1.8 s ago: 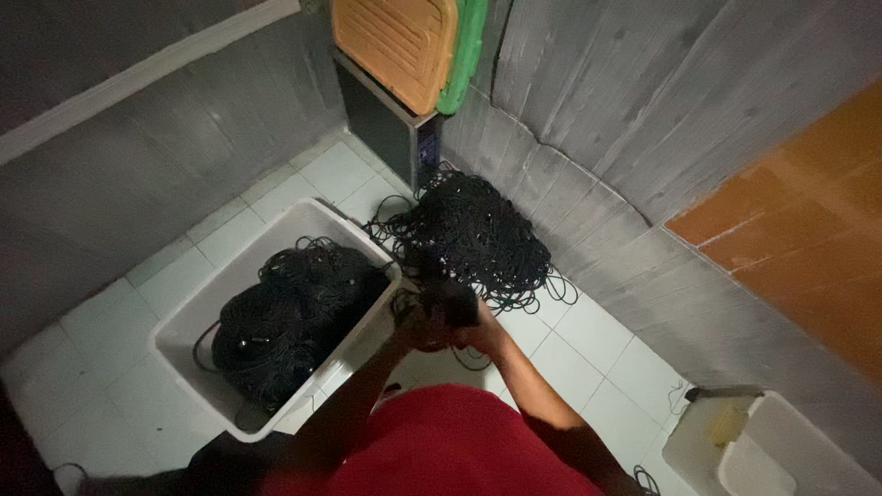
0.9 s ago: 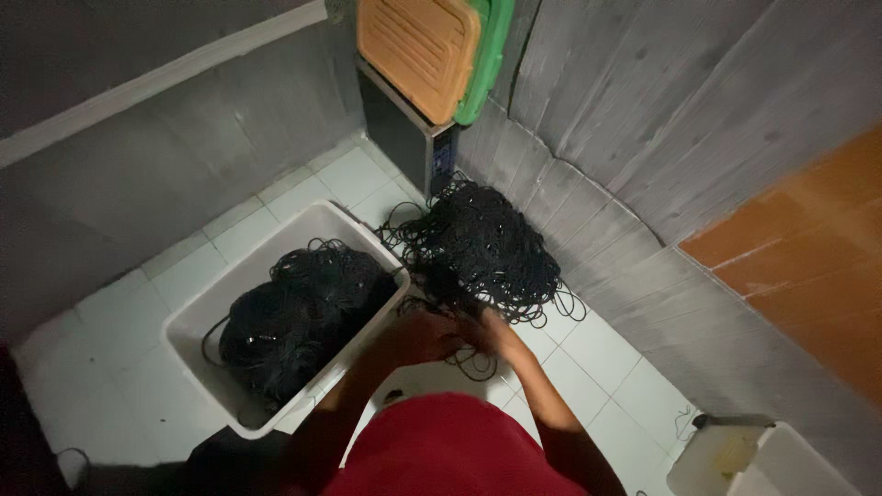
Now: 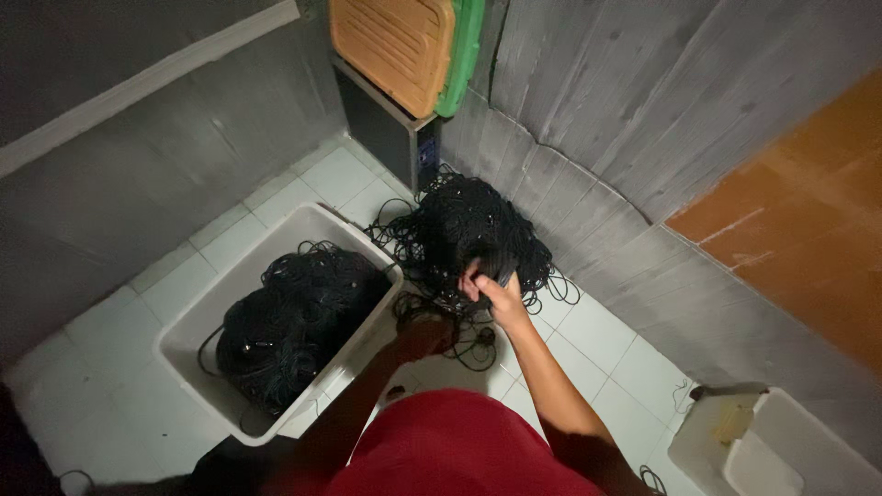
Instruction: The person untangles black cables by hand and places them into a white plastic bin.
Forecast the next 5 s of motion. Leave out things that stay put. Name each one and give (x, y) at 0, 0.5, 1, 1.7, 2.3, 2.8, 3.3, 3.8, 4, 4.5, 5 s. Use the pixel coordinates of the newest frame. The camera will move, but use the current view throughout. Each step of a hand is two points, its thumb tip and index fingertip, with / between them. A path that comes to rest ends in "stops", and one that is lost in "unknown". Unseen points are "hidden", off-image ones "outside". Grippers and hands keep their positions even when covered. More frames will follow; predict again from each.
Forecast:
coiled black cable bundle: (496, 267) (461, 309) (459, 338) (508, 269) (462, 341) (486, 304) (501, 264) (467, 300) (460, 320) (457, 331) (508, 272)
left hand: (449, 341)/(452, 338) (447, 323)/(453, 316) (443, 302)/(445, 302) (453, 371)/(449, 367) (444, 284)/(431, 288) (453, 330)/(446, 335) (457, 360)/(451, 353) (451, 339)/(445, 325) (443, 325)/(445, 316) (443, 305)/(446, 306) (461, 366)/(461, 356)
right hand: (481, 279)/(472, 277) (460, 296)/(464, 302) (476, 340)/(445, 316) (501, 267)/(493, 264) (458, 312)/(439, 339) (498, 305)/(472, 286) (470, 271)/(477, 266) (455, 317)/(452, 304) (457, 319)/(452, 313) (469, 323)/(446, 307) (505, 279)/(488, 281)

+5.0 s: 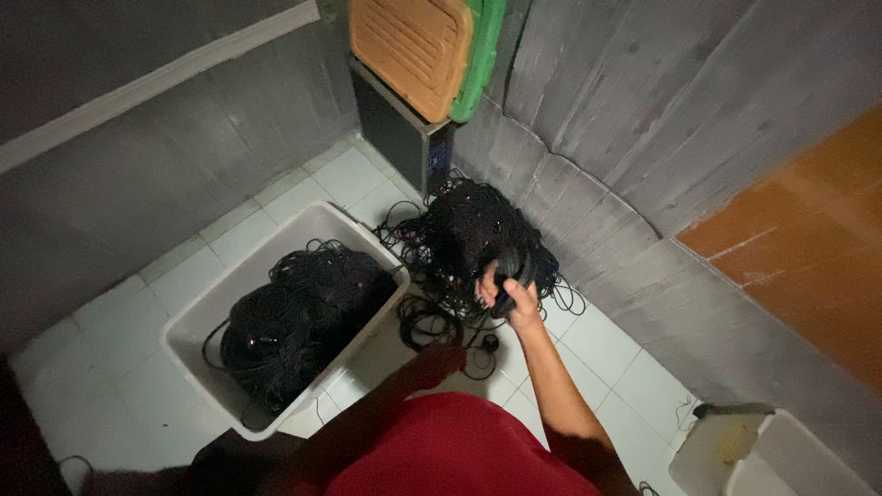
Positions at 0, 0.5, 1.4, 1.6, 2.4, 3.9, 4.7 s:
coiled black cable bundle: (511, 277) (486, 283) (464, 328) (469, 313) (470, 305) (475, 295) (476, 284)
left hand: (462, 369)/(462, 360) (462, 345)/(456, 338) (450, 322)/(449, 317) (461, 340)/(461, 328) (470, 340)/(479, 311) (463, 340)/(457, 320) (467, 340)/(465, 333)
right hand: (509, 282)/(492, 284) (472, 293)/(474, 285) (484, 321)/(452, 307) (486, 314)/(458, 303) (480, 311)/(463, 293) (471, 293)/(466, 288) (458, 303)/(458, 295)

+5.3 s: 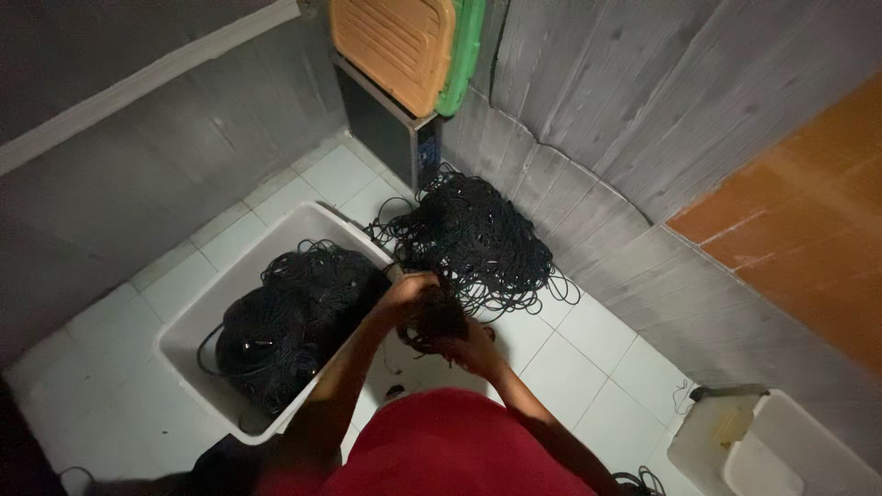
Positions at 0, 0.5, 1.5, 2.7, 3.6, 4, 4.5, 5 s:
coiled black cable bundle: (440, 318) (482, 272) (437, 321) (476, 275) (435, 319) (460, 294) (465, 278) (455, 276)
left hand: (440, 292)/(440, 293) (451, 343)/(453, 337) (430, 286)/(434, 272) (453, 340)/(449, 329) (440, 276)/(432, 278) (456, 323)/(454, 313) (458, 326)/(465, 298) (467, 312)/(455, 279)
right hand: (436, 337)/(438, 339) (473, 278)/(468, 282) (447, 338)/(443, 322) (463, 294)/(466, 276) (443, 342)/(439, 326) (456, 303)/(448, 291) (453, 294)/(449, 292) (444, 294)/(440, 284)

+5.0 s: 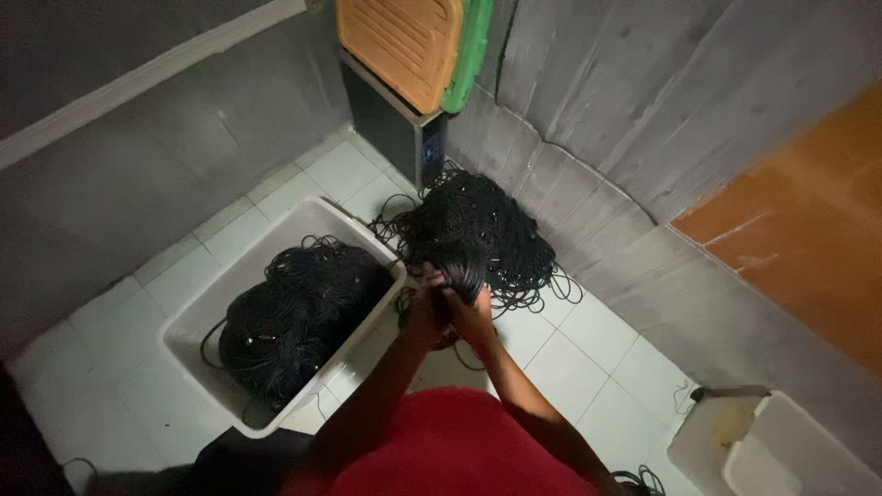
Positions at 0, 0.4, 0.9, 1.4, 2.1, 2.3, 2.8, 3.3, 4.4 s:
coiled black cable bundle: (458, 274) (419, 266) (390, 263) (335, 280) (314, 293) (322, 298) (320, 291) (321, 272) (340, 298)
left hand: (468, 310)/(458, 278) (403, 269)/(406, 259) (380, 267)/(366, 261) (339, 295)/(336, 298) (305, 297)/(315, 311) (308, 296)/(304, 298) (309, 295)/(305, 310) (320, 285)/(311, 277) (336, 312)/(329, 304)
right hand: (447, 292)/(443, 282) (421, 296)/(417, 280) (395, 301)/(395, 303) (353, 298)/(350, 292) (316, 279)/(316, 275) (324, 285)/(324, 272) (310, 275)/(313, 272) (314, 266)/(325, 255) (342, 304)/(348, 280)

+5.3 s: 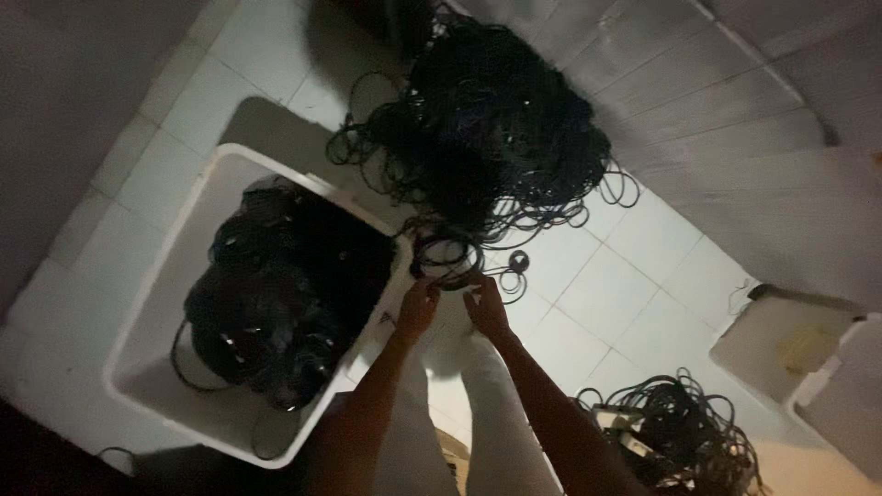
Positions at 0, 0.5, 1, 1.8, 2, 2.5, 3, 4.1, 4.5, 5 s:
loose black cable: hidden (486, 287) (474, 237) (471, 234) (482, 239) (492, 253) (490, 285) (510, 269) (559, 310) (580, 324)
left hand: (437, 286)/(435, 278) (472, 279)/(472, 287) (466, 229)/(464, 223) (469, 245)/(462, 246) (476, 250)/(471, 255) (496, 259)/(488, 259) (514, 263)/(505, 258) (490, 250)/(465, 239) (564, 322)/(560, 328) (537, 300)/(556, 335)
right hand: (466, 295)/(473, 275) (510, 283)/(518, 268) (485, 235)/(485, 224) (476, 233)/(478, 219) (497, 230)/(498, 226) (497, 272)/(492, 268) (485, 332)/(475, 314) (562, 303)/(549, 268) (582, 296)/(567, 275) (612, 409)/(590, 378)

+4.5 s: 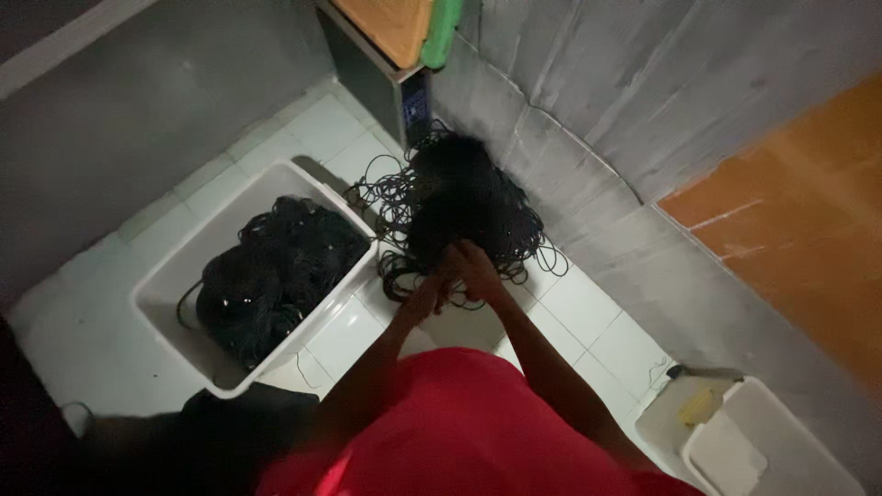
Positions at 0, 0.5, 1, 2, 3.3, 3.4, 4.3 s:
loose black cable: (446, 269) (441, 254) (422, 256) (428, 259) (453, 253) (463, 243) (432, 284)
left hand: (446, 272)/(448, 284) (424, 244)/(433, 269) (415, 250)/(423, 266) (432, 284)/(432, 279) (435, 293)/(435, 290) (435, 301)/(435, 299) (438, 298)/(434, 282)
right hand: (454, 252)/(453, 246) (443, 291)/(431, 268) (419, 304)/(427, 275) (421, 273)/(423, 265) (455, 261)/(446, 262) (464, 241)/(459, 247) (432, 278)/(430, 278)

